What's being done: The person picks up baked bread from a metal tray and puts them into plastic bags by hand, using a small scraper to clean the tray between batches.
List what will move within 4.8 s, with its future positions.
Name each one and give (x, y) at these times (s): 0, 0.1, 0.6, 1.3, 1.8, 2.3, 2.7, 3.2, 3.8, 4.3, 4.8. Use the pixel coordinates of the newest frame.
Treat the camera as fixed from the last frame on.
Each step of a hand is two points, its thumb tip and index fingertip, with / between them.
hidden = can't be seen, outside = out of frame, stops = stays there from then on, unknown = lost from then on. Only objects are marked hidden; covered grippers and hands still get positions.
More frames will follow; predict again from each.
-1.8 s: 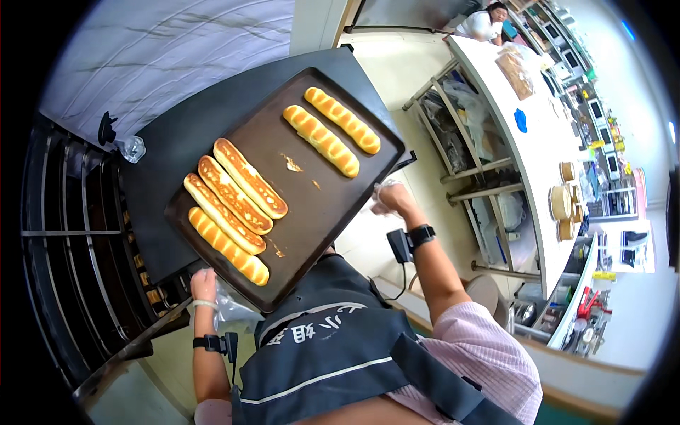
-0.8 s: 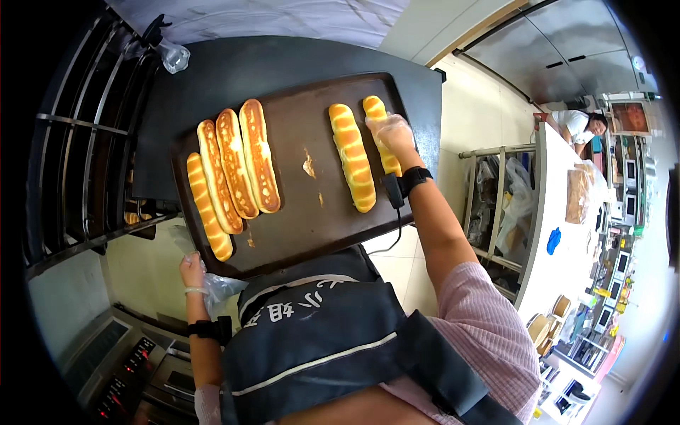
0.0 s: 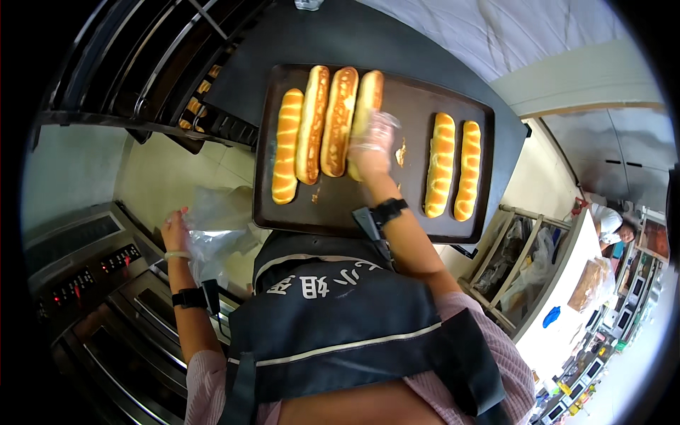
long golden bread roll: (311, 124) (311, 124) (342, 127) (361, 133) (224, 226) (233, 212) (213, 209) (216, 227) (133, 215) outside hidden
long golden bread roll: (339, 121) (339, 121) (368, 114) (314, 146) (247, 196) (254, 185) (232, 177) (233, 197) (296, 103) outside hidden
long golden bread roll: (365, 119) (378, 123) (382, 132) (382, 132) (382, 132) (382, 132) (382, 132) (382, 132) (392, 120) (499, 149) (373, 86)
clear plastic bag: (221, 218) (221, 218) (201, 219) (157, 209) (129, 214) (137, 217) (140, 215) (163, 200) (144, 153) outside (384, 23)
clear plastic bag: (210, 246) (211, 249) (185, 244) (120, 252) (134, 276) (139, 291) (135, 275) (151, 294) (60, 246) (207, 15) (249, 99)
left hand: (177, 210)/(185, 208) (177, 215)/(184, 213) (160, 205)/(164, 199) (75, 203)/(86, 187) (93, 229)/(90, 168) (123, 275)/(132, 222) (122, 247)/(121, 186) (137, 292)/(128, 242) unknown
right hand: (354, 133)/(376, 111) (378, 134)/(397, 116) (336, 128)/(369, 109) (357, 139)/(370, 121) (272, 202)/(232, 228) (249, 168)/(212, 193) (242, 173)/(196, 210) (211, 184)/(194, 211) (383, 136)/(412, 116) (492, 159)/(477, 132) (386, 68)/(349, 65)

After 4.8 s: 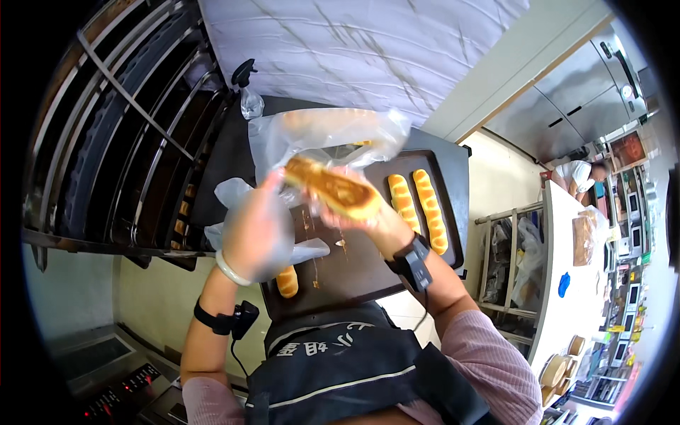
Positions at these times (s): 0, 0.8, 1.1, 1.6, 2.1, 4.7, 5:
long golden bread roll: (285, 272) (285, 272) (285, 272) (285, 272) (271, 244) hidden hidden
long golden bread roll: (333, 188) (304, 170) (304, 170) hidden hidden hidden hidden
clear plastic bag: (324, 138) (322, 160) (322, 157) (320, 168) (287, 165) hidden hidden
clear plastic bag: (250, 225) (244, 236) (279, 245) (250, 234) (207, 235) (545, 186) (555, 158)
left hand: (296, 219)/(279, 171) (286, 230)/(277, 204) (276, 217)/(272, 187) (235, 178)/(234, 130) (212, 183)/(224, 148) (545, 162)/(544, 165) (562, 160)/(560, 149)
right hand: (335, 167)/(308, 174) (366, 141)/(370, 136) (372, 152)/(375, 147) (372, 149)/(368, 149) (279, 257)/(280, 235) (558, 207)/(553, 211) (559, 142)/(564, 143)

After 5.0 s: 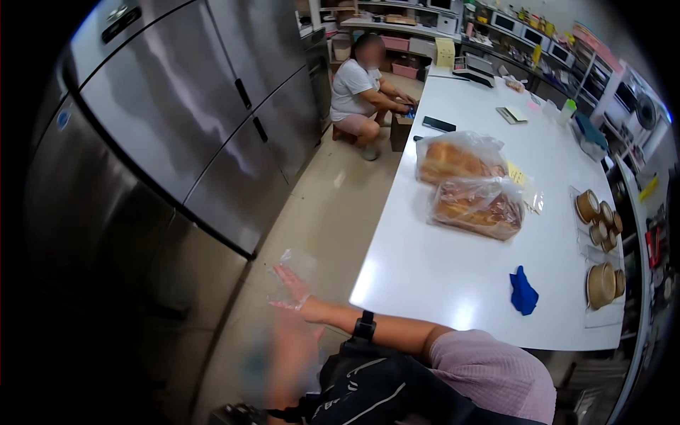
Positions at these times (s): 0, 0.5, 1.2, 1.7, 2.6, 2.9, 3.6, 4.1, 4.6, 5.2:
clear plastic bag: (313, 383) (252, 237) (275, 38) (339, 16) (400, 54) (411, 63) (418, 67) (423, 70) (390, 54) (363, 120)
pink plastic scraper: (533, 105) (533, 105) (533, 105) (533, 105) (533, 105) (533, 105) (534, 111) (485, 57) (420, 54) (397, 139)
left hand: (317, 329)/(292, 311) (257, 222)/(253, 227) (251, 49)/(252, 29) (320, 23)/(325, 12) (422, 77)/(429, 76) (420, 78)/(429, 78) (418, 76)/(426, 78) (432, 72)/(437, 73) (409, 53)/(403, 55) (386, 131)/(383, 133)
right hand: (275, 303)/(279, 266) (252, 200)/(267, 180) (328, 106)/(352, 96) (393, 76)/(410, 72) (536, 73)/(549, 80) (525, 97)/(533, 104) (529, 113)/(531, 114) (484, 57)/(487, 60) (425, 54)/(426, 59) (338, 184)/(338, 187)

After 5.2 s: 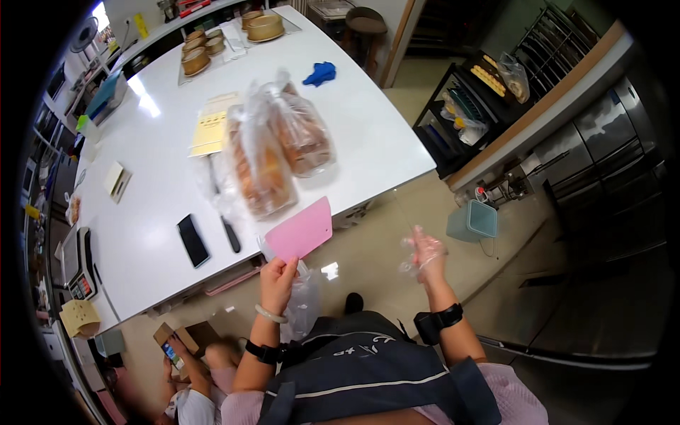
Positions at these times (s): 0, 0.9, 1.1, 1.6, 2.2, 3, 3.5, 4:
clear plastic bag: (300, 306) (388, 159) (403, 145) (433, 138) (457, 142) (471, 155) (466, 169) (471, 175)
pink plastic scraper: (300, 231) (362, 133) (366, 124) (400, 119) (420, 110) (441, 122) (419, 130) (431, 150)
blue cloth: (320, 74) (320, 74) (323, 78) (415, 103) (432, 91) (464, 94) (457, 116) (408, 111)
left hand: (294, 257)/(297, 263) (357, 140)/(356, 141) (367, 132)/(363, 134) (405, 118)/(404, 118) (427, 123)/(423, 120) (445, 126)/(445, 131) (428, 143)/(435, 148) (437, 163)/(439, 164)
right hand: (412, 232)/(406, 238) (331, 78)/(323, 65) (332, 81)/(334, 81) (396, 103)/(396, 98) (415, 93)/(412, 91) (451, 86)/(443, 84) (437, 128)/(434, 118) (398, 111)/(380, 95)

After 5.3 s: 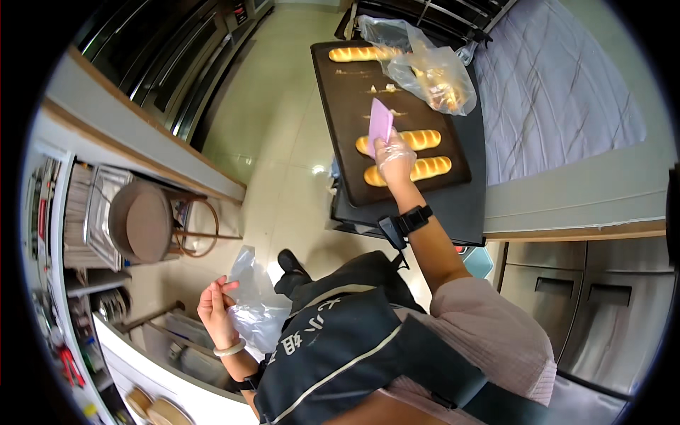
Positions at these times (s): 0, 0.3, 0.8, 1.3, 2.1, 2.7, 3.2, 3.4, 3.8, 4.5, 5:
long golden bread roll: (402, 141) (402, 141) (402, 141) (402, 141) (402, 141) (402, 141) (402, 141) (402, 141) (402, 141) (402, 141) (424, 160)
clear plastic bag: (255, 303) (219, 217) (241, 109) (276, 78) (287, 72) (288, 74) (287, 77) (289, 74) (289, 77) (286, 75) (284, 74)
pink plastic scraper: (379, 125) (334, 119) (355, 125) (377, 115) (409, 102) (332, 97) (334, 87) (390, 80) (399, 88) (366, 149) (419, 146)
left hand: (214, 286)/(225, 281) (203, 176)/(214, 182) (246, 74)/(249, 80) (297, 48)/(300, 46) (315, 64)/(316, 67) (312, 67)/(310, 67) (313, 70)/(315, 72) (315, 68)/(315, 70) (312, 70)/(312, 71) stops
right hand: (378, 142)/(382, 129) (343, 130)/(345, 123) (374, 134)/(378, 127) (400, 135)/(401, 135) (402, 112)/(404, 116) (339, 111)/(345, 105) (337, 98)/(343, 99) (384, 90)/(389, 91) (388, 97)/(395, 100) (360, 156)/(363, 162) (404, 153)/(406, 157)

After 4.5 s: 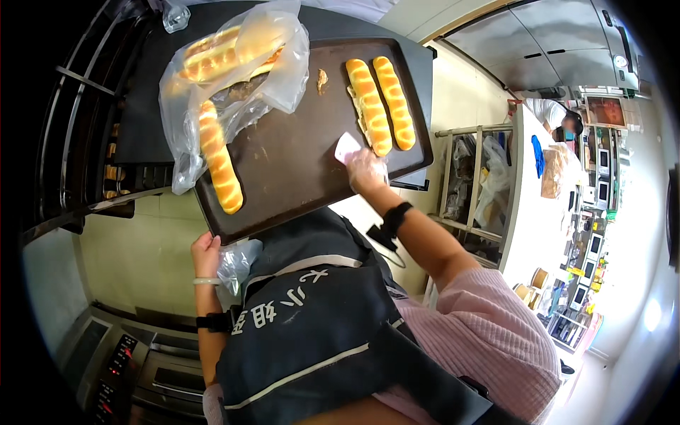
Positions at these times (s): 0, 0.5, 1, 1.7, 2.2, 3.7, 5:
long golden bread roll: (370, 106) (377, 88) (365, 90) (287, 143) (302, 113) (319, 152) (216, 69)
clear plastic bag: (236, 76) (236, 76) (236, 76) (236, 76) (236, 76) (236, 76) (218, 55)
clear plastic bag: (238, 263) (238, 267) (241, 270) (279, 200) (299, 194) (265, 217) (148, 146)
pink plastic scraper: (348, 150) (348, 88) (367, 85) (359, 138) (356, 139) (356, 139) (339, 139)
left hand: (218, 237)/(218, 230) (217, 238)/(216, 231) (217, 238)/(214, 232) (295, 139)/(287, 141) (288, 119)/(292, 125) (246, 170)/(224, 156) (99, 72)/(96, 57)
right hand: (355, 156)/(358, 152) (354, 106)/(353, 103) (370, 93)/(373, 91) (350, 139)/(355, 140) (317, 150)/(322, 121) (331, 152)/(319, 148) (328, 155)/(355, 123)

